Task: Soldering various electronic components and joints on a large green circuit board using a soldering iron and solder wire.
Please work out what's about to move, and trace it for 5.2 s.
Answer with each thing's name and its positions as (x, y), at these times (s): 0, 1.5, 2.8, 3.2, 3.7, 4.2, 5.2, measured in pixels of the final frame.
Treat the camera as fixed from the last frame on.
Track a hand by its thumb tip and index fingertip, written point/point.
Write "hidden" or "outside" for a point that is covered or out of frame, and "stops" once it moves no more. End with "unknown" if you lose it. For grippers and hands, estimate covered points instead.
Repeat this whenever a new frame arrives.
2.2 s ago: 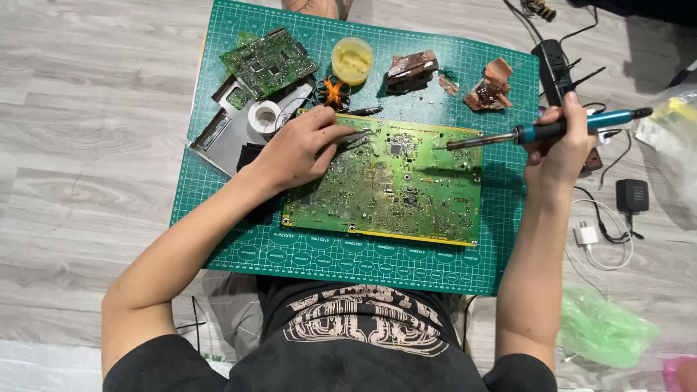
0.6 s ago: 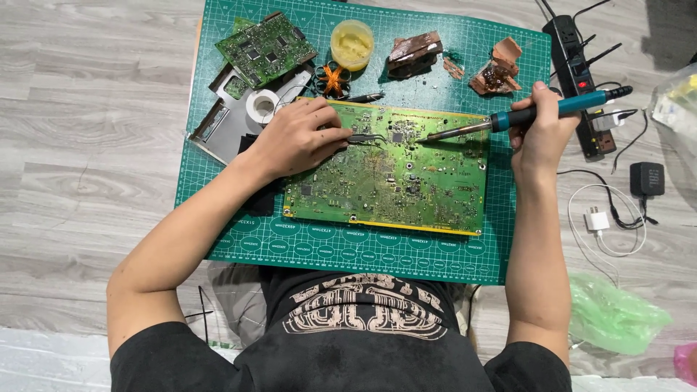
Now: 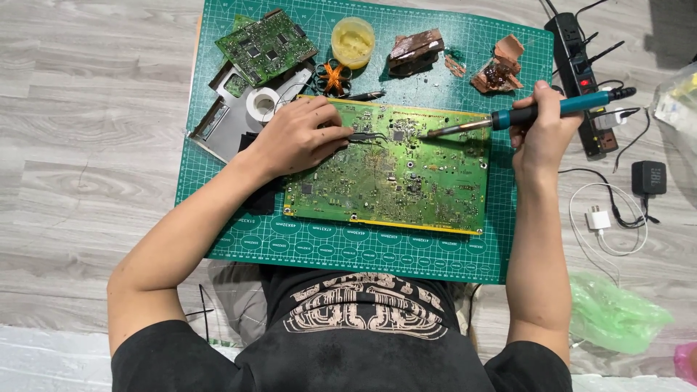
right hand: (545, 85)/(529, 102) (538, 89)/(525, 99) (533, 88)/(522, 99) (533, 88)/(520, 100) (532, 87)/(520, 99) (531, 87)/(514, 104) (533, 88)/(523, 92)

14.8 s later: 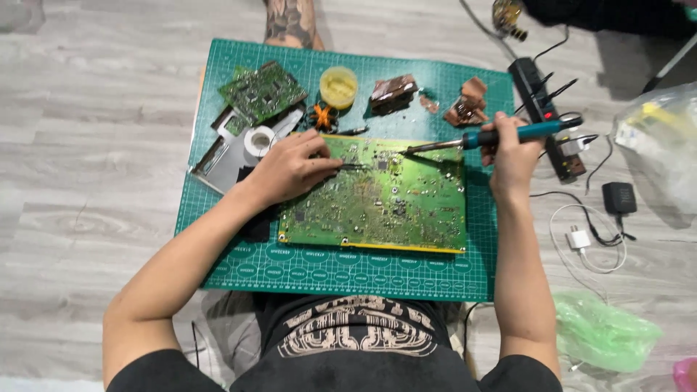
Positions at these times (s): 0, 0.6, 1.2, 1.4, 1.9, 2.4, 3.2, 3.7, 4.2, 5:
left hand: (336, 167)/(339, 164) (338, 169)/(340, 166) (337, 166)/(337, 163) (336, 165)/(336, 164) (335, 165)/(337, 164) (337, 166)/(339, 164) (339, 166)/(336, 166) (338, 165)/(336, 165) (336, 162)/(336, 163) (322, 142)/(339, 141)

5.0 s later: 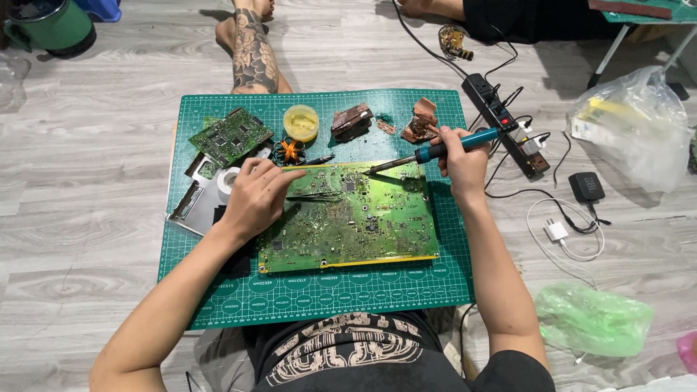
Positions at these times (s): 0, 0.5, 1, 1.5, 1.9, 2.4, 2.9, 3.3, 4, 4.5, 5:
left hand: (288, 175)/(304, 172) (294, 175)/(299, 176) (300, 178)/(301, 180) (308, 186)/(302, 189) stops

